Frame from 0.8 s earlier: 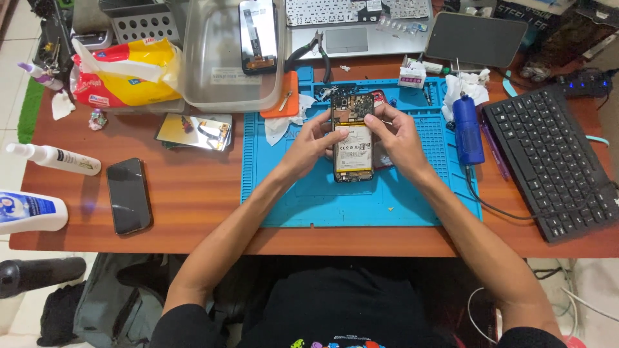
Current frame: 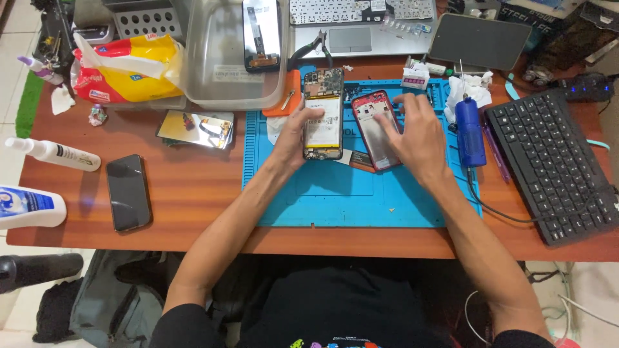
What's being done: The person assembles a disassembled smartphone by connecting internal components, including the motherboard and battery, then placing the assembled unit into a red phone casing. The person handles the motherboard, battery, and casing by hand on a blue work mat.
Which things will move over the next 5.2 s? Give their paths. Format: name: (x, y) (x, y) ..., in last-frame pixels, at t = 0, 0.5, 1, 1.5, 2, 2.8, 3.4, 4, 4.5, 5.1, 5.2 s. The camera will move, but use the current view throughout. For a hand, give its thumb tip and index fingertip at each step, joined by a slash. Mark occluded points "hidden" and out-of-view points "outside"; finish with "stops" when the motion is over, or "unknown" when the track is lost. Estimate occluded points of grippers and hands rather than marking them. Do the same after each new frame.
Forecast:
opened phone body with motherboard and battery: (322, 114) (321, 114) (321, 115) (321, 117) (325, 119) (309, 118) (312, 116) (325, 124) (324, 122) (346, 120) (348, 116)
red phone casing frame: (377, 130) (373, 130) (386, 107) (357, 110) (346, 121) (334, 111) (336, 108) (328, 115) (325, 117) (346, 115) (348, 112)
left hand: (324, 112)/(317, 96) (323, 110)/(323, 94) (312, 98)/(333, 95) (339, 113)/(324, 92) (353, 123)/(313, 87) (322, 103)/(330, 94) (334, 111)/(324, 92) (328, 108)/(319, 84) (325, 112)/(324, 92) (326, 102)/(331, 139) (313, 106)/(324, 103)
right hand: (376, 114)/(395, 101) (368, 135)/(392, 112) (403, 96)/(395, 88) (367, 122)/(361, 87) (348, 144)/(353, 97) (401, 120)/(404, 87) (335, 158)/(346, 110) (326, 158)/(333, 120) (329, 160)/(330, 122) (365, 131)/(356, 128) (370, 127)/(359, 124)

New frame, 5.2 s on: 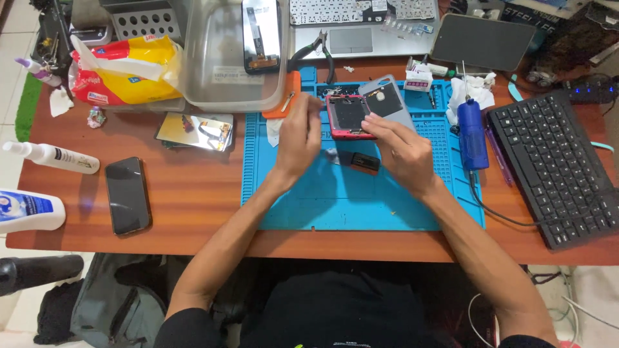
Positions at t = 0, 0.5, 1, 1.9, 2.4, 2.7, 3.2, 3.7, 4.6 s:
opened phone body with motherboard and battery: (348, 120) (349, 125) (356, 124) (356, 111) (354, 122) (355, 117) (353, 130) (354, 132) (353, 127)
red phone casing frame: (348, 117) (349, 122) (356, 122) (356, 109) (355, 120) (355, 115) (353, 127) stops
left hand: (314, 109)/(324, 106) (341, 131)/(357, 120) (336, 120)/(343, 106) (323, 115)/(330, 104) (338, 127)/(343, 115) (338, 119)/(343, 104) (349, 130)/(356, 118) (351, 132)/(359, 120) (345, 125)/(345, 123)
right hand: (370, 130)/(360, 128) (367, 130)/(361, 123) (376, 128)/(378, 125) (384, 113)/(388, 106) (380, 119)/(372, 114) (381, 117)/(376, 113) (364, 132)/(362, 120) (366, 129)/(360, 123) (362, 128)/(355, 121)

